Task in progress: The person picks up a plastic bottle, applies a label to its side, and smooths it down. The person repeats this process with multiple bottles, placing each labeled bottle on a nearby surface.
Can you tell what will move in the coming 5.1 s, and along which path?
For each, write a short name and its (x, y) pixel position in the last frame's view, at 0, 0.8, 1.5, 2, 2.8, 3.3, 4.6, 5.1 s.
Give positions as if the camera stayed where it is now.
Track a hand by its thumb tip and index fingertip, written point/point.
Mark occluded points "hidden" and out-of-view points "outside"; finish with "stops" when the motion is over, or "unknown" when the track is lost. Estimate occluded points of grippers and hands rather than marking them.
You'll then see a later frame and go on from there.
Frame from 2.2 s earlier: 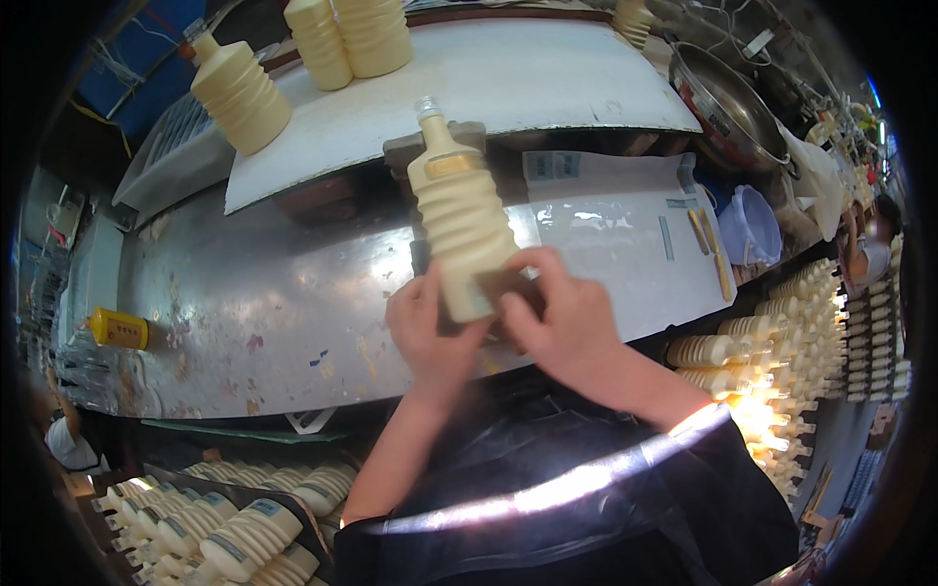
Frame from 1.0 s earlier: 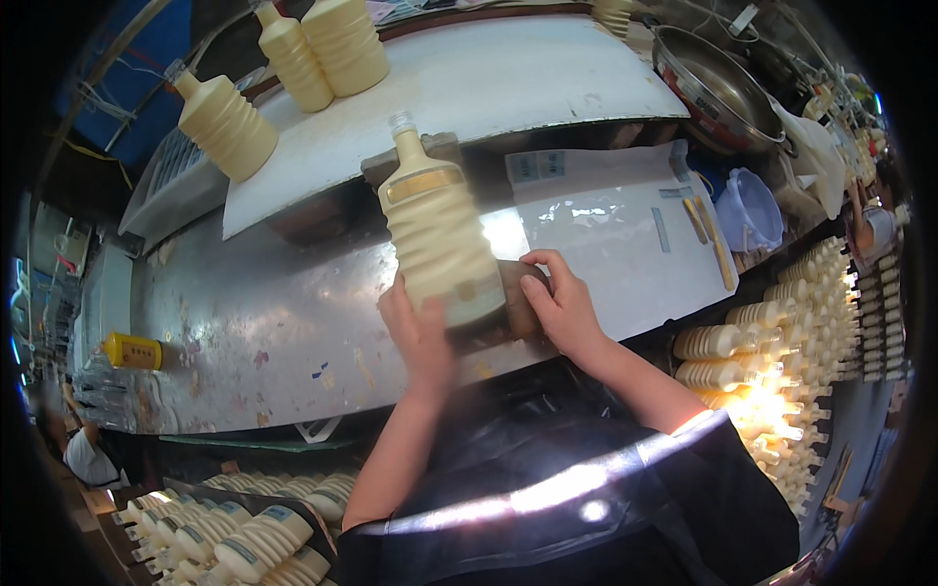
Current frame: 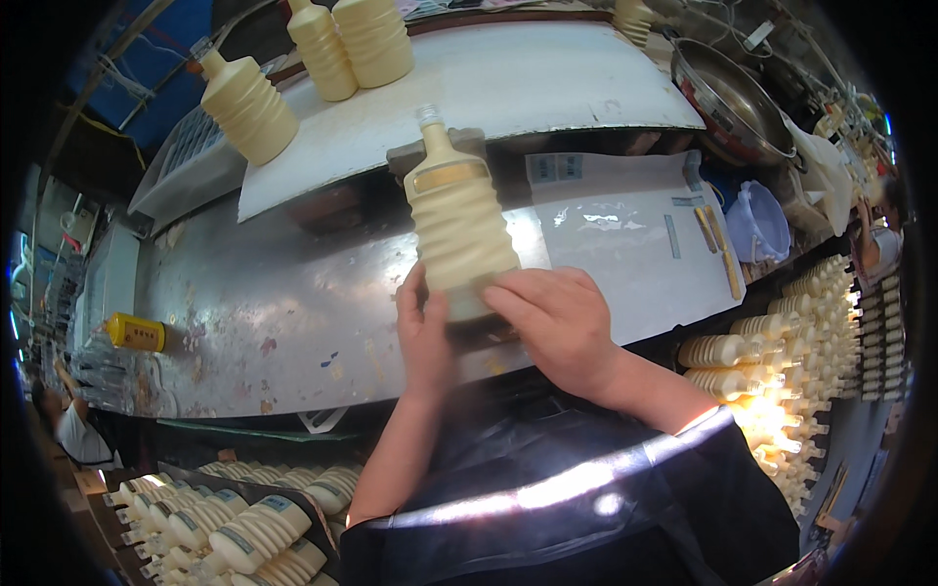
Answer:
flat brown scraper: (512, 263) (472, 296) (537, 271) (540, 282) (582, 255) (602, 310) (657, 346) (672, 361)
long narrow gray-blue label: (671, 236) (671, 236) (671, 236) (671, 236) (671, 236) (671, 236) (645, 295) (664, 296)
square blue barcode label: (569, 167) (569, 167) (569, 167) (569, 167) (580, 181) (596, 212) (597, 224) (597, 224)
left hand: (434, 291)/(426, 263) (428, 289)/(424, 267) (478, 311)/(440, 265) (473, 306)/(432, 264) (473, 320)/(441, 266) (471, 321)/(434, 269) (469, 312)/(441, 259) (467, 313)/(439, 258)
right hand: (513, 324)/(496, 303) (487, 307)/(489, 283) (546, 264)/(544, 246) (545, 278)/(534, 266) (584, 207)/(578, 192) (600, 251)/(599, 247) (661, 307)/(655, 278) (682, 322)/(680, 294)

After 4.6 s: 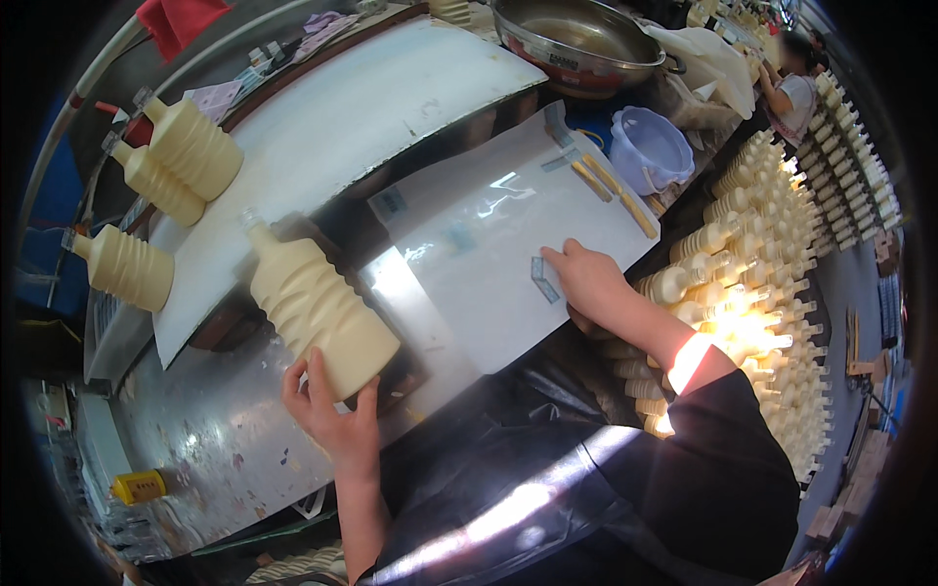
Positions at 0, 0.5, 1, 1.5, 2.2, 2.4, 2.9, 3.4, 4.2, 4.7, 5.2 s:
flat brown scraper: (580, 321) (604, 327) (613, 309) (518, 328) (365, 304) (362, 306) (361, 304) (382, 297) (384, 292) (386, 292) (408, 292)
long narrow gray-blue label: (544, 280) (567, 270) (579, 275) (458, 290) (291, 281) (287, 285) (289, 281) (294, 281) (297, 279) stops
left hand: (367, 381)/(316, 350) (366, 382)/(314, 350) (371, 373)/(310, 347) (355, 376)/(285, 350) (277, 288)/(274, 284) (268, 294)/(271, 288) (269, 292)/(271, 287) (269, 297)/(266, 290) (264, 302)/(270, 288) (274, 299)/(276, 286) (288, 310)/(286, 293)
right hand: (568, 282)/(551, 256) (599, 286)/(586, 258) (599, 267)/(604, 291) (464, 280)/(474, 285) (310, 257)/(319, 264) (309, 259)/(317, 265) (311, 257)/(320, 261) (320, 247)/(327, 247) (319, 248)/(326, 245) (321, 251)/(328, 246) (345, 254)/(343, 258)

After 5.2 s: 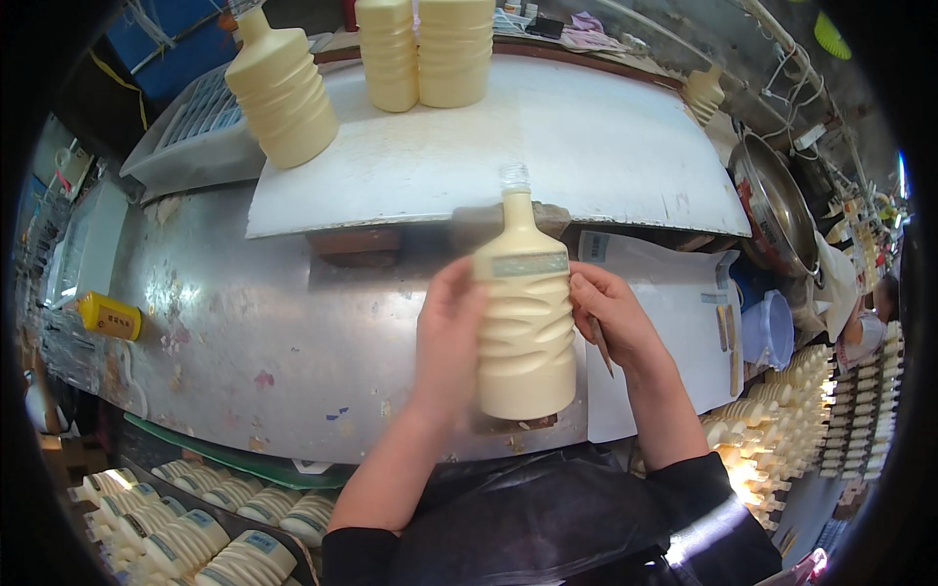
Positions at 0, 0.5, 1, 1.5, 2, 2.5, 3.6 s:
flat brown scraper: (601, 344) (586, 326) (603, 319) (594, 364) (580, 366) (572, 337) (565, 336)
long narrow gray-blue label: (528, 265) (526, 265) (532, 263) (516, 266) (506, 270) stops
left hand: (481, 285)/(478, 261) (499, 265)/(484, 252) (518, 296)/(469, 258) (512, 322)/(473, 266) (514, 320)/(469, 262) (474, 266)/(465, 247) (472, 262)/(462, 247)
right hand: (572, 274)/(547, 267) (548, 257)/(556, 245) (576, 246)/(563, 251) (570, 289)/(547, 277) (559, 291)/(543, 273) (544, 259)/(545, 252) (538, 260)/(534, 249)

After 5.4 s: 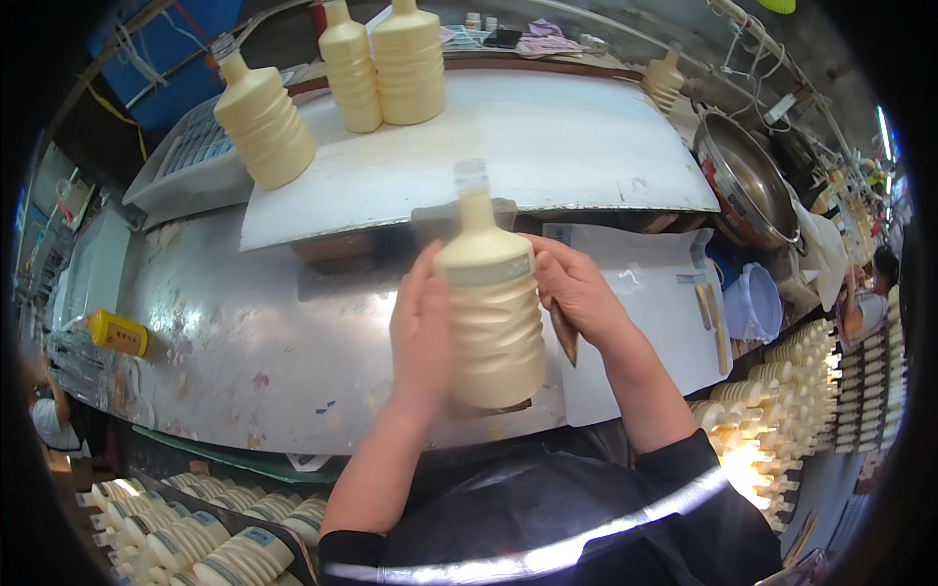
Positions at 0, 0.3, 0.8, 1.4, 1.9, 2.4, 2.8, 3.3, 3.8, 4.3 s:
cream ribbed bottle: (491, 312) (491, 313) (491, 312) (492, 312) (487, 303) (487, 308) (484, 304) (488, 303) (485, 289) (484, 252)
flat brown scraper: (564, 331) (557, 336) (559, 329) (558, 333) (552, 306) (547, 313) (551, 278) (522, 242) hidden hidden
long narrow gray-blue label: (487, 272) (487, 275) (488, 273) (489, 274) (480, 253) (478, 259) (477, 256) (475, 254) (484, 254) (490, 250)
left hand: (438, 279)/(440, 248) (447, 270)/(445, 247) (438, 271)/(439, 246) (448, 270)/(447, 248) (425, 250)/(444, 242) (439, 253)/(442, 248) (421, 257)/(427, 239) (480, 313)/(436, 257) (490, 316)/(435, 266) (495, 306)/(454, 266)
right hand: (534, 247)/(507, 240) (520, 252)/(501, 244) (527, 246)/(503, 242) (523, 253)/(500, 245) (521, 239)/(511, 267) (507, 242)/(495, 265) (542, 225)/(527, 242) (528, 245)/(535, 217) (495, 296)/(477, 274) (451, 303)/(451, 295)

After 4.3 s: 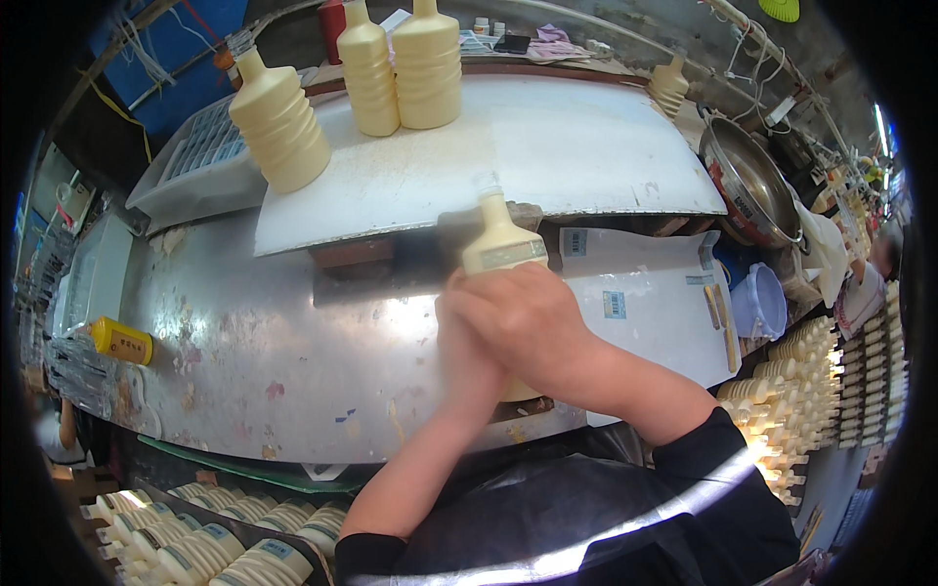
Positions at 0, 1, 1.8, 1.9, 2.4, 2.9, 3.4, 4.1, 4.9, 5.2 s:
cream ribbed bottle: (506, 256) (509, 331) (502, 311) (506, 310) (507, 306) (537, 267) (515, 304) (509, 304) (499, 306) (501, 306)
flat brown scraper: hidden (472, 211) (544, 200) (542, 200) (540, 206) (539, 207) (537, 208) (541, 208) (621, 337) (619, 356)
long narrow gray-blue label: (511, 255) hidden (491, 264) (494, 263) (491, 261) (495, 260) (499, 260) (500, 258) (483, 256) (482, 254)
left hand: (518, 311)/(475, 272) (470, 266)/(453, 258) (446, 261)/(452, 251) (466, 281)/(447, 252) (522, 332)/(447, 273) (552, 329)/(497, 269) (543, 335)/(479, 253) (532, 334)/(449, 264) (512, 366)/(451, 300) (508, 366)/(445, 299)
right hand: (479, 308)/(480, 301) (498, 222)/(493, 184) (549, 209)/(554, 179) (546, 209)/(551, 178) (544, 212)/(549, 182) (453, 208)/(459, 215) (543, 216)/(547, 183) (547, 223)/(554, 187) (624, 292)/(618, 297) (620, 363)/(610, 337)

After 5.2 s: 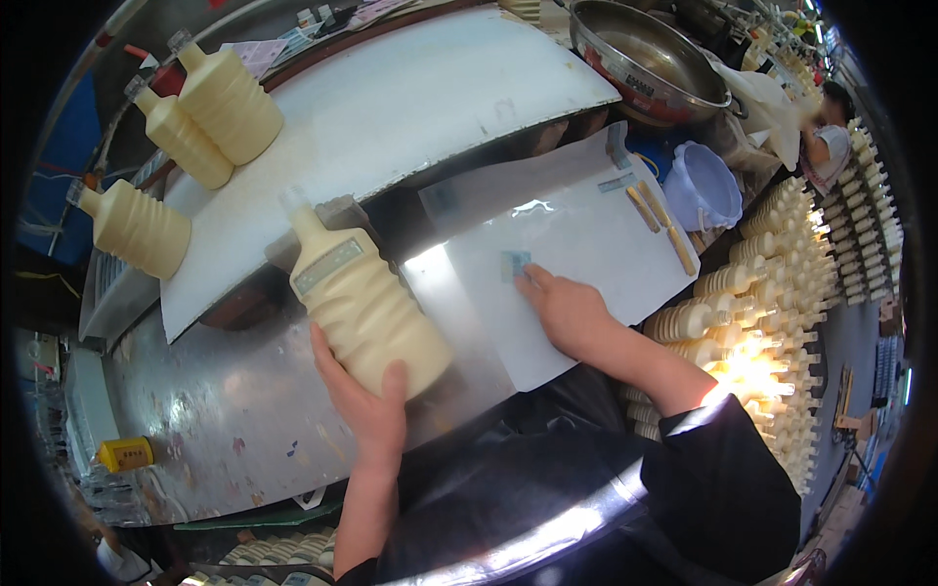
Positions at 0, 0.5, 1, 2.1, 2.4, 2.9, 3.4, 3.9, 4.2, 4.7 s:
flat brown scraper: (530, 307) (528, 354) (524, 409) (483, 387) (483, 389) (494, 376) (486, 393) (484, 392) (483, 392) (488, 379)
square blue barcode label: (514, 265) (553, 335) (463, 344) (407, 358) stops
left hand: (396, 365)/(312, 323) (411, 382)/(333, 344) (411, 385)/(340, 347) (393, 366)/(335, 334) (395, 368)/(335, 336) (379, 371)/(335, 336) (394, 372)/(340, 338) (404, 375)/(342, 339) stops
right hand: (549, 306)/(529, 281) (566, 374)/(553, 351) (481, 369)/(480, 362) (420, 353)/(432, 302) (420, 354)/(429, 309) (424, 340)/(421, 307) (422, 357)/(418, 311) (423, 355)/(421, 311) (421, 358)/(424, 314) (431, 337)/(429, 307)

